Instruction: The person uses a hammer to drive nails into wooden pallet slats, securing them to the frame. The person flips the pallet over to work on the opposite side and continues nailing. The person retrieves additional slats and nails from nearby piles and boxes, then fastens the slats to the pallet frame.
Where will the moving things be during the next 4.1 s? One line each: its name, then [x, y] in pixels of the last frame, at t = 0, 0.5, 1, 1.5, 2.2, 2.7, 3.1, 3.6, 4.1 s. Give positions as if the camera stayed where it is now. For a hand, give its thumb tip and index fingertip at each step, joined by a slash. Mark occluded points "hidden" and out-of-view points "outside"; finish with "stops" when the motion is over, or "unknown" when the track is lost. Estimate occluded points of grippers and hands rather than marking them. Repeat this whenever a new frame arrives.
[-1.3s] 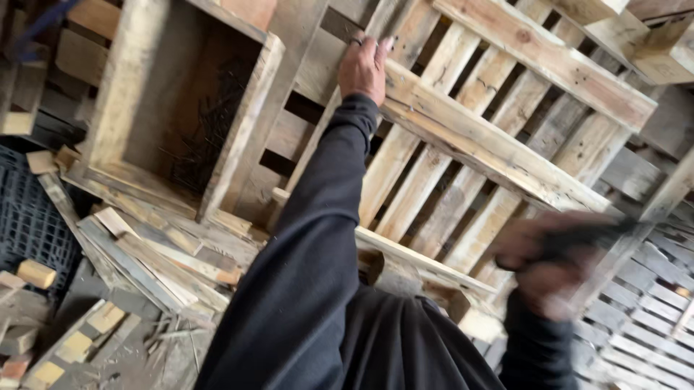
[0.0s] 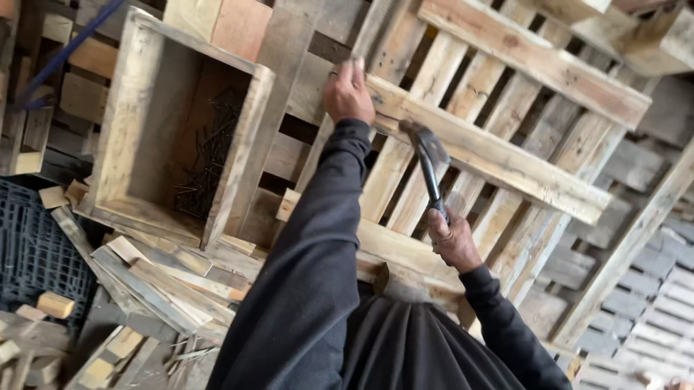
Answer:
claw hammer with black handle: [429, 177] [561, 237] [518, 231] [585, 220] outside outside outside outside [662, 256]
handful of nails: [345, 69] [416, 112] [481, 150] [479, 147] [471, 87] [475, 89] [473, 87] [461, 89] [455, 169]
left hand: [360, 56]/[359, 55] [412, 113]/[416, 122] [495, 161]/[495, 153] [492, 157]/[493, 151] [476, 85]/[477, 79] [482, 89]/[484, 85] [474, 91]/[479, 74] [469, 81]/[465, 86] [442, 150]/[451, 152]
right hand: [430, 205]/[427, 224] [533, 264]/[512, 271] [504, 267]/[492, 272] [571, 270]/[545, 261] outside/[683, 299] [663, 282]/[630, 264] outside outside [578, 277]/[561, 265]

